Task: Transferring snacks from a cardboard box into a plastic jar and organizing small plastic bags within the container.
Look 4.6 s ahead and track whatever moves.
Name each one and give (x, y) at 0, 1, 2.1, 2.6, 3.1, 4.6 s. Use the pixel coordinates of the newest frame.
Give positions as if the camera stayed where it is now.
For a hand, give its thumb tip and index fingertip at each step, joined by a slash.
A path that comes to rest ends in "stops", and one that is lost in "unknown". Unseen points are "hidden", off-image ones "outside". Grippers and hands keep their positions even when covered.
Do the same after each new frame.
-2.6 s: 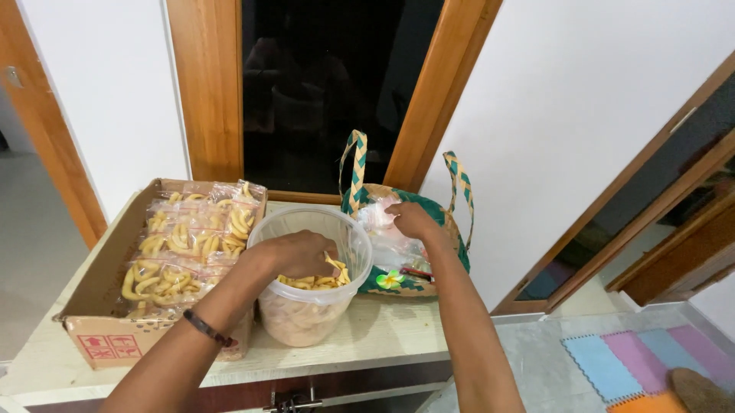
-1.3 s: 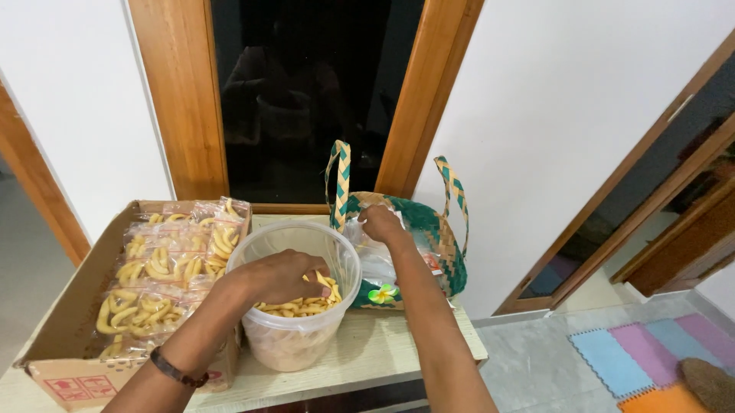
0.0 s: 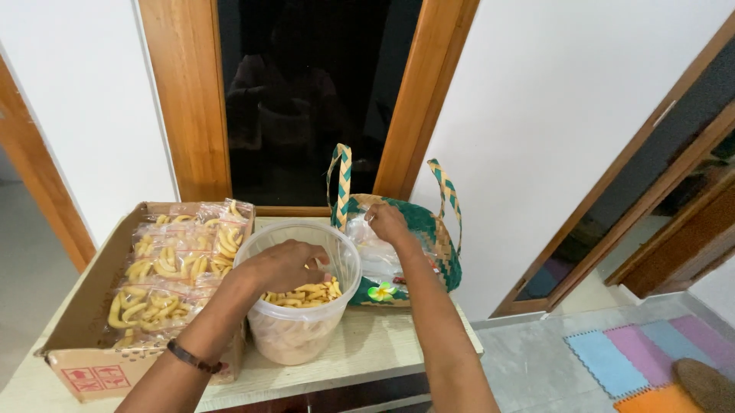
small clear zip bag: (363, 224) (320, 230) (296, 227) (298, 235) (298, 234) (305, 238)
left hand: (322, 278)/(327, 267) (293, 223)/(294, 231) (293, 223)/(296, 235) (296, 230)/(296, 242) (311, 260)/(304, 212) (318, 264)/(313, 219)
right hand: (372, 221)/(366, 219) (332, 203)/(338, 187) (307, 229)/(302, 226) (302, 235)/(301, 227) (316, 231)/(313, 228) (326, 224)/(322, 225)

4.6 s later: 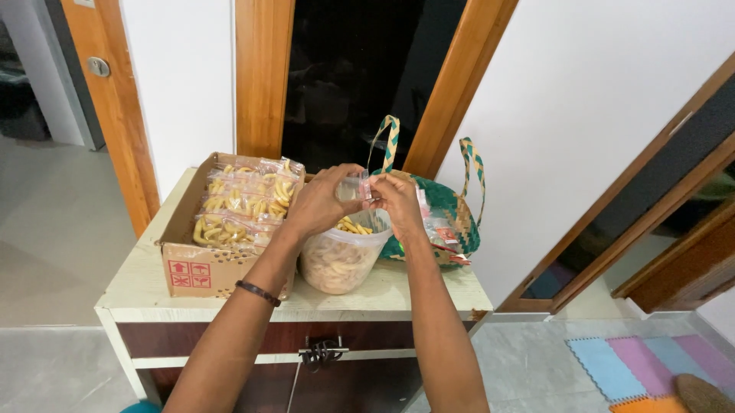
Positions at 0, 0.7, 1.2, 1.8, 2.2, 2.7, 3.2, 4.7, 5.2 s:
left hand: (365, 209)/(364, 172) (367, 210)/(364, 174) (365, 209)/(362, 177) (355, 189)/(340, 190) (353, 193)/(347, 195) (352, 198)/(345, 202) (353, 189)/(349, 195) (369, 208)/(361, 195) (367, 210)/(367, 187)
right hand: (371, 180)/(367, 181) (362, 188)/(361, 186) (365, 191)/(365, 185) (359, 191)/(358, 188) (359, 194)/(355, 193) (357, 197)/(355, 198) (360, 195)/(355, 194) (360, 184)/(355, 190) (363, 172)/(359, 194)

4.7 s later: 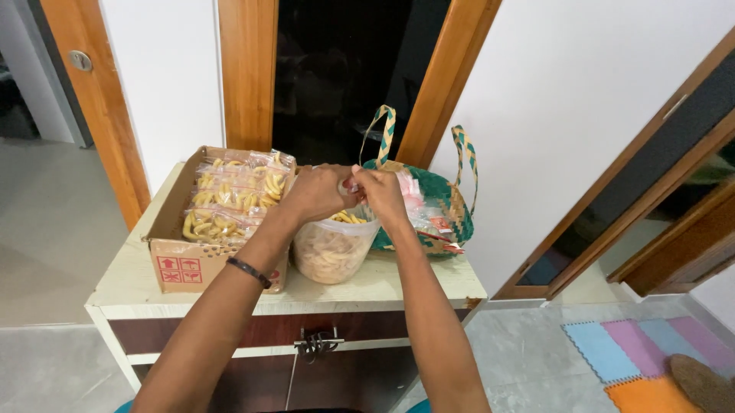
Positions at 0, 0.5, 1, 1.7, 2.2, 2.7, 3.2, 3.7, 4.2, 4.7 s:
small clear zip bag: (348, 186) (348, 183) (336, 169) (339, 170) (341, 168) (344, 173) (342, 177) (342, 178) (342, 178) (338, 168)
curved yellow snack stick: hidden hidden hidden hidden hidden (362, 163) (347, 174) (343, 180) hidden hidden
left hand: (362, 199)/(353, 187) (359, 201)/(359, 179) (349, 181)/(342, 154) (353, 182)/(340, 152) (353, 183)/(341, 151) (356, 190)/(344, 151) (357, 188)/(346, 152) (359, 190)/(347, 155) (359, 193)/(353, 159) (353, 178)/(337, 144)
right hand: (352, 175)/(347, 181) (355, 163)/(351, 186) (344, 200)/(351, 214) (345, 240)/(341, 247) (342, 239)/(340, 239) (366, 155)/(375, 153) (353, 160)/(353, 170) (352, 160)/(350, 170) (346, 174)/(345, 180) (340, 226)/(335, 226)

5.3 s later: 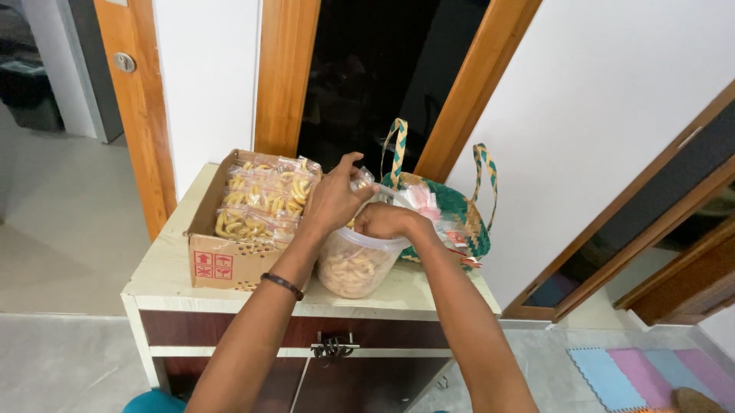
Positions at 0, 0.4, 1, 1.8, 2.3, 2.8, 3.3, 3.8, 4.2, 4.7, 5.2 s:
small clear zip bag: (362, 179) (364, 181) (364, 184) (366, 189) (367, 199) (366, 204) (364, 202) (363, 204) (369, 201) (363, 202) (363, 204)
curved yellow snack stick: hidden (388, 191) (378, 175) (374, 183) hidden hidden hidden hidden hidden hidden hidden
left hand: (375, 191)/(363, 156) (376, 194)/(364, 157) (376, 199)/(370, 162) (375, 200)/(368, 167) (380, 201)/(371, 170) (364, 197)/(368, 193) stops
right hand: (363, 237)/(359, 244) (397, 200)/(393, 197) (389, 172)/(387, 176) (384, 183)/(377, 179) (370, 188)/(366, 185) (380, 202)/(371, 195) (374, 204)/(371, 197) (369, 208)/(366, 199) (375, 202)/(380, 195) (378, 208)/(371, 201) (376, 210)/(369, 206)

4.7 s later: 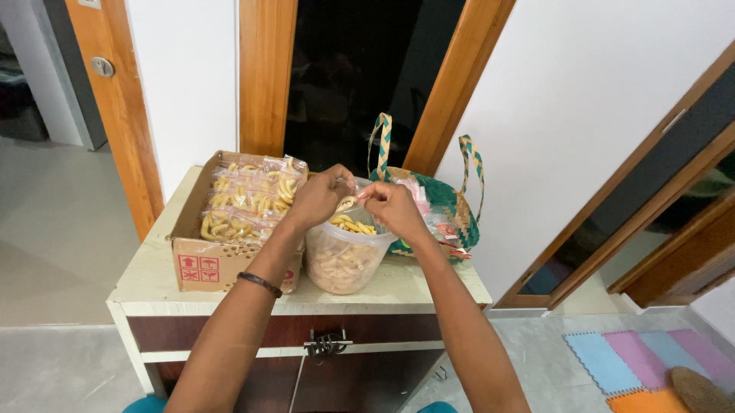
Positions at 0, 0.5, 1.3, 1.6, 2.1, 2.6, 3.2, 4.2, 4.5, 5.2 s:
left hand: (350, 189)/(357, 187) (352, 191)/(359, 189) (362, 208)/(365, 180) (363, 208)/(367, 179) (363, 205)/(368, 184) (351, 188)/(353, 187) (359, 204)/(361, 173) (366, 207)/(367, 183) (363, 205)/(366, 184) (360, 213)/(370, 193)
right hand: (364, 205)/(358, 198) (363, 207)/(356, 203) (366, 195)/(360, 196) (366, 194)/(360, 196) (366, 197)/(360, 194) (363, 202)/(355, 192) (361, 199)/(362, 193) (360, 194)/(354, 194) (366, 186)/(359, 197) (360, 221)/(355, 218)

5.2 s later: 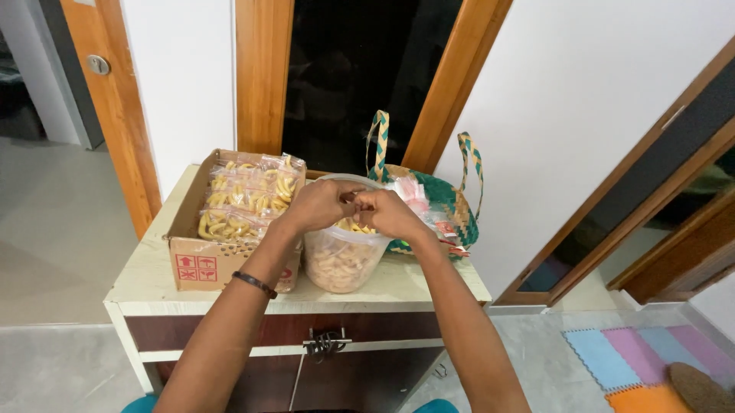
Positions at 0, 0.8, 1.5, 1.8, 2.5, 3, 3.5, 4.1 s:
small clear zip bag: (349, 201) (355, 192) (355, 193) (354, 190) (356, 189) (354, 189) (356, 185) (355, 179)
left hand: (358, 210)/(369, 191) (350, 198)/(352, 193) (348, 195)/(352, 192) (349, 194)/(352, 191) (352, 202)/(354, 196) (351, 200)/(355, 193) (350, 197)/(355, 191) (349, 190)/(350, 185)
right hand: (359, 218)/(353, 216) (367, 197)/(361, 192) (367, 188)/(365, 188) (360, 199)/(358, 192) (367, 190)/(367, 190) (361, 197)/(364, 193) (362, 192)/(368, 190) (363, 198)/(367, 201)

